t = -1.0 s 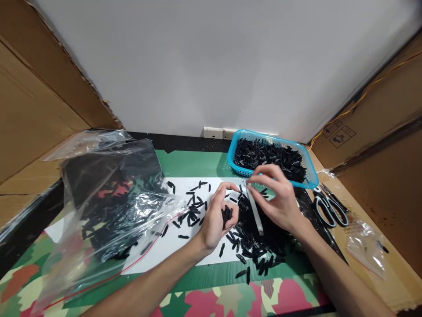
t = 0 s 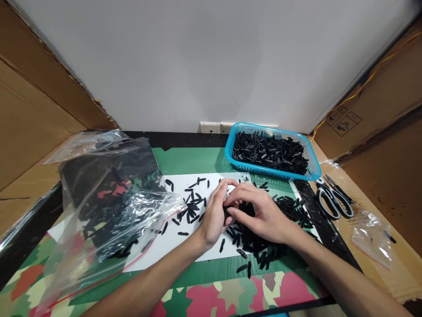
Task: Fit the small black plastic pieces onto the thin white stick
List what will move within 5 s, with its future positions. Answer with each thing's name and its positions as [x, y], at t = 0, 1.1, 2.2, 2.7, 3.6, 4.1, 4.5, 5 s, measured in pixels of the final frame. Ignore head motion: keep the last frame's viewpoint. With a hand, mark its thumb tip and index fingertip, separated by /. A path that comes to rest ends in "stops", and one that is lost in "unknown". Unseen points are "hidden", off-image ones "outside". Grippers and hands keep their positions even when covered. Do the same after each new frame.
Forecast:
left hand: [229, 181]/[238, 186] [233, 186]/[232, 201] [231, 188]/[228, 198] [231, 188]/[229, 198] [231, 186]/[238, 198] [226, 182]/[239, 181] unknown
right hand: [230, 210]/[225, 209] [238, 186]/[237, 188] [235, 195]/[236, 190] [235, 194]/[237, 191] [263, 164]/[260, 161] [237, 202]/[231, 201] [233, 211]/[226, 208] [239, 197]/[237, 197]

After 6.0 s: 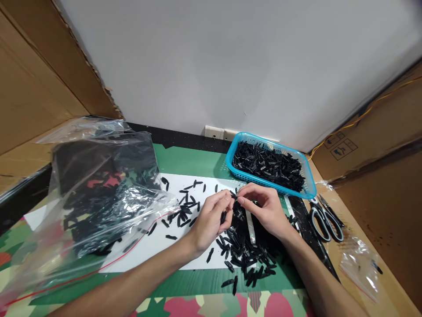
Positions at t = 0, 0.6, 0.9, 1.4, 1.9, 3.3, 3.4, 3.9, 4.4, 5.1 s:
small black plastic piece: hidden hidden hidden hidden [228, 209] [234, 198] [234, 198] hidden hidden hidden
left hand: [232, 193]/[231, 210] [231, 194]/[230, 209] [226, 191]/[230, 202] [227, 191]/[235, 191] [231, 192]/[238, 196] [230, 192]/[231, 211] [230, 191]/[232, 208] [223, 190]/[232, 201] [224, 188]/[234, 195] [234, 195]/[232, 211]
right hand: [238, 198]/[237, 199] [240, 200]/[238, 200] [257, 174]/[256, 169] [227, 212]/[221, 212] [229, 211]/[230, 212] [237, 196]/[236, 204] [241, 196]/[240, 204] [244, 190]/[238, 188] [226, 215]/[228, 219] [239, 197]/[239, 207]

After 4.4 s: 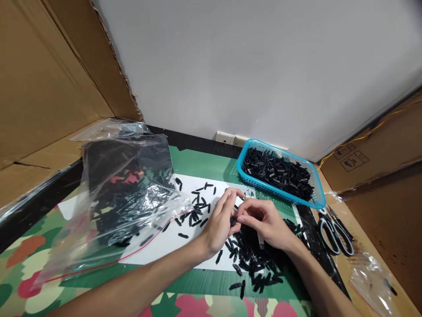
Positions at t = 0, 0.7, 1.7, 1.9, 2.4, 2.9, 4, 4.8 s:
small black plastic piece: hidden hidden hidden [244, 209] [246, 200] hidden hidden hidden
left hand: [236, 191]/[245, 198] [246, 197]/[243, 213] [243, 193]/[248, 203] [241, 192]/[246, 204] [243, 196]/[243, 213] [236, 192]/[243, 202] [247, 197]/[245, 212] [238, 194]/[248, 206]
right hand: [238, 216]/[239, 220] [250, 200]/[249, 210] [241, 222]/[237, 221] [250, 211]/[249, 212] [252, 202]/[250, 206] [252, 195]/[246, 187] [254, 200]/[254, 202] [263, 192]/[259, 189]

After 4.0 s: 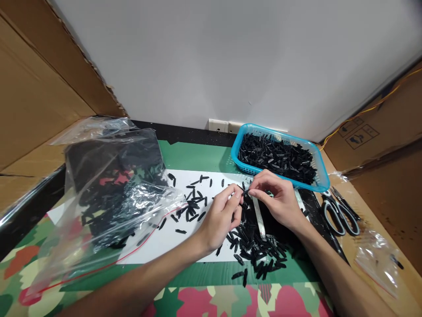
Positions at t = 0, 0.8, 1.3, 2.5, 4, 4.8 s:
left hand: [242, 190]/[241, 205] [232, 187]/[245, 198] [231, 185]/[242, 192] [240, 189]/[239, 210] [235, 184]/[241, 198] [239, 189]/[235, 209]
right hand: [249, 192]/[250, 193] [259, 182]/[255, 179] [235, 213]/[234, 215] [248, 191]/[248, 197] [235, 208]/[233, 212] [244, 190]/[243, 193]

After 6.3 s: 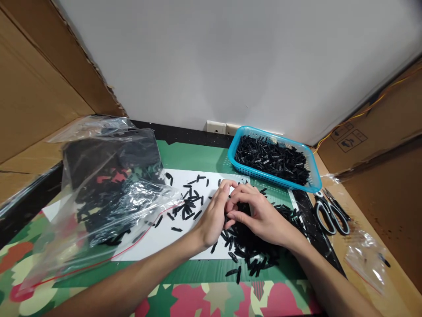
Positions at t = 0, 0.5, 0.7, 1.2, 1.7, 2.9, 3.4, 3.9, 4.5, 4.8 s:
small black plastic piece: hidden hidden [231, 208] [239, 194] [249, 181] hidden hidden hidden hidden hidden
left hand: [228, 184]/[239, 190] [230, 183]/[238, 190] [237, 186]/[237, 200] [236, 189]/[234, 207] [232, 186]/[236, 205] [232, 186]/[237, 201] [238, 190]/[234, 205] [226, 182]/[239, 195] [226, 182]/[240, 190] [235, 188]/[235, 204]
right hand: [228, 214]/[228, 215] [231, 209]/[233, 214] [235, 204]/[237, 208] [243, 194]/[244, 197] [258, 182]/[255, 185] [246, 193]/[244, 196] [244, 193]/[241, 194] [261, 179]/[258, 177] [232, 210]/[232, 214] [244, 194]/[245, 196]

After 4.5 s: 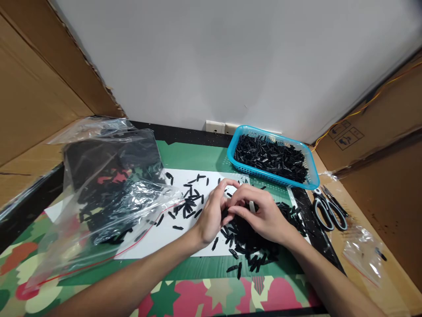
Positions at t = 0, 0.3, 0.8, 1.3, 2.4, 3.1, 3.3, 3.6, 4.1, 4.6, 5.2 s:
small black plastic piece: hidden hidden hidden hidden hidden [237, 190] [239, 190] [240, 188] [239, 188] [238, 191] [245, 183]
left hand: [226, 181]/[240, 189] [235, 187]/[235, 202] [234, 187]/[234, 202] [235, 186]/[233, 204] [225, 181]/[238, 189] [232, 184]/[237, 193] [235, 187]/[236, 200] [238, 189]/[235, 201] [235, 187]/[233, 201] stops
right hand: [231, 208]/[231, 212] [244, 192]/[244, 194] [244, 189]/[244, 193] [243, 188]/[242, 195] [238, 204]/[243, 209] [240, 194]/[239, 199] [244, 188]/[244, 194] [245, 186]/[244, 191] [246, 189]/[243, 189] [245, 189]/[243, 195] [254, 184]/[252, 190]

